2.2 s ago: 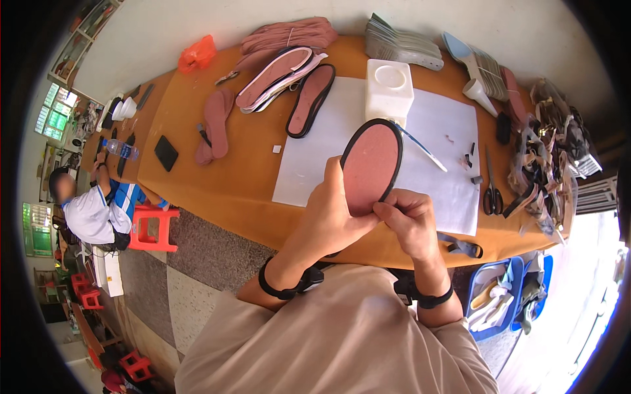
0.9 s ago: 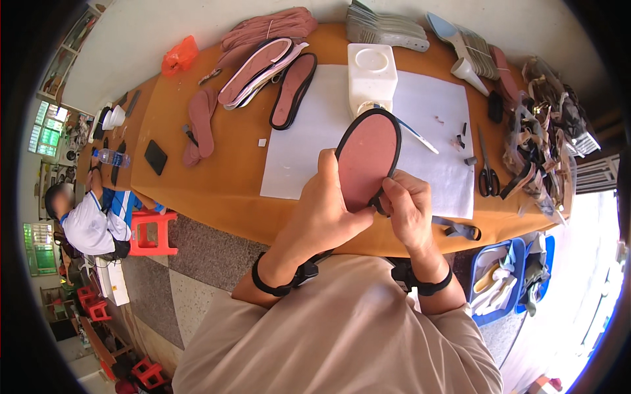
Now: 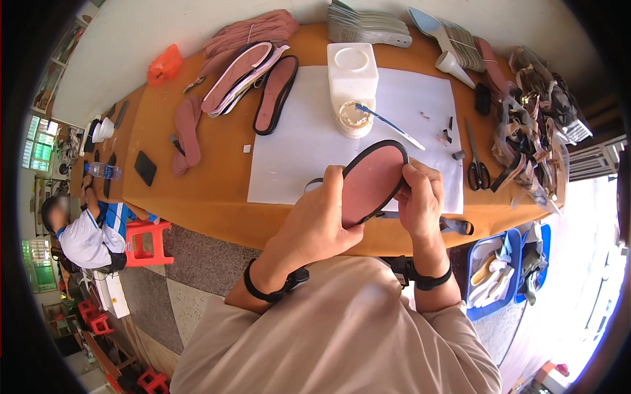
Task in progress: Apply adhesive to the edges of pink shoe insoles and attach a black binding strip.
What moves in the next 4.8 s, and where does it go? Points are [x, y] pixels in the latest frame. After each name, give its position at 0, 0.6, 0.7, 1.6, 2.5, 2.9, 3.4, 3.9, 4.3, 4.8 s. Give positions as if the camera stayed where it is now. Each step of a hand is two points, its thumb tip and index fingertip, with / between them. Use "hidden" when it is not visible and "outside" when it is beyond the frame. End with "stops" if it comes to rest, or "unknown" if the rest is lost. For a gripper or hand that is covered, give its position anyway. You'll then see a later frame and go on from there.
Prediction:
pink insole with black edge binding: [363, 191] [369, 205] [368, 200] [365, 217] [344, 148] [337, 145] [368, 164] [374, 171] [367, 163] [380, 178]
left hand: [357, 222]/[342, 177] [353, 227]/[352, 186] [351, 226]/[351, 186] [347, 233]/[355, 200] [350, 195]/[347, 187] [322, 169]/[332, 188] [358, 191]/[356, 192] [361, 202]/[359, 201] [356, 190]/[355, 191] [367, 206]/[364, 205]
right hand: [409, 164]/[399, 187] [424, 170]/[409, 192] [439, 171]/[413, 179] [413, 194]/[411, 198] [404, 170]/[397, 185] [379, 194]/[377, 202] [389, 189]/[384, 197] [391, 180]/[388, 197] [381, 184]/[383, 202] [401, 172]/[392, 192]

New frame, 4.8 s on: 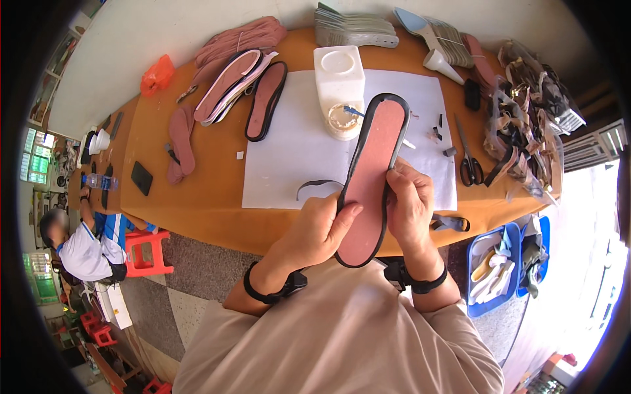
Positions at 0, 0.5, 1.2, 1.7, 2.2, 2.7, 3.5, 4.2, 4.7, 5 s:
pink insole with black edge binding: [370, 178] [377, 189] [374, 194] [367, 199] [360, 182] [364, 187] [330, 180] [324, 193] [322, 201] [323, 206]
left hand: [358, 206]/[354, 206] [361, 216]/[354, 217] [358, 218]/[350, 220] [350, 222]/[338, 223] [363, 217]/[334, 168] [351, 219]/[342, 178] [307, 200]/[311, 156] [299, 210]/[314, 168] [300, 215]/[317, 176] [305, 218]/[322, 180]
right hand: [390, 171]/[382, 192] [410, 158]/[397, 171] [411, 156]/[396, 171] [416, 151]/[414, 179] [416, 151]/[409, 176] [423, 160]/[419, 178] [411, 171]/[404, 171] [406, 179]/[403, 184] [403, 190]/[400, 193] [397, 196]/[393, 199]

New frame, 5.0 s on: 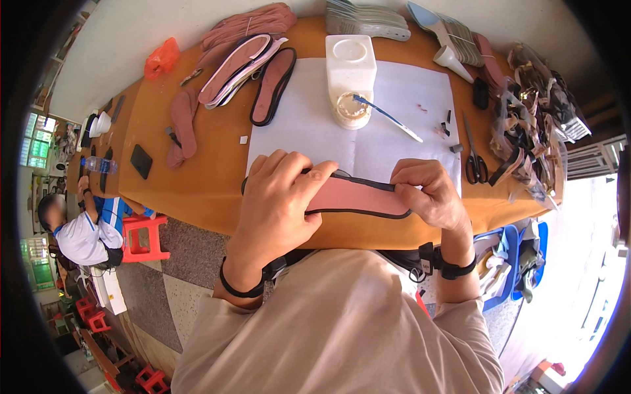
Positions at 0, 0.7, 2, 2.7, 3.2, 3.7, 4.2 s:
pink insole with black edge binding: [329, 194] [336, 202] [311, 143] [272, 83] [275, 78] [270, 85] [270, 85]
left hand: [309, 205]/[330, 166] [321, 216]/[346, 181] [332, 179]/[329, 149] [277, 96]/[252, 88] [282, 91]/[255, 84] [200, 322]/[254, 219] outside
right hand: [404, 188]/[400, 191] [388, 200]/[387, 202] [377, 168]/[371, 181] [462, 169]/[459, 167] [463, 165]/[462, 163] [475, 159]/[473, 161] [474, 161]/[473, 161]

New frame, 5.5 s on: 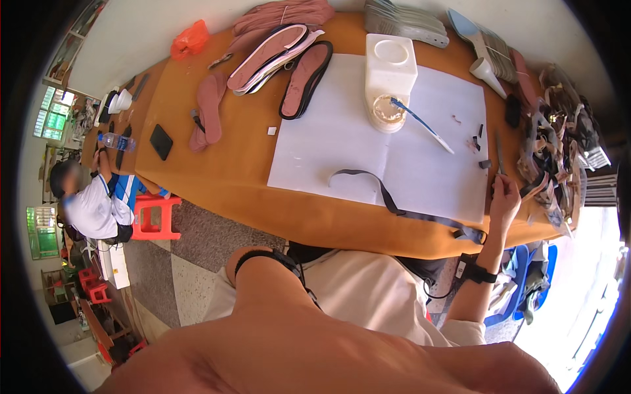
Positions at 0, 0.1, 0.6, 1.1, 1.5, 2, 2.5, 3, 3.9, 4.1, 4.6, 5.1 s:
left hand: outside outside outside outside outside outside outside outside outside [193, 255]/[449, 355] [324, 140]/[365, 152] [245, 125]/[234, 124]

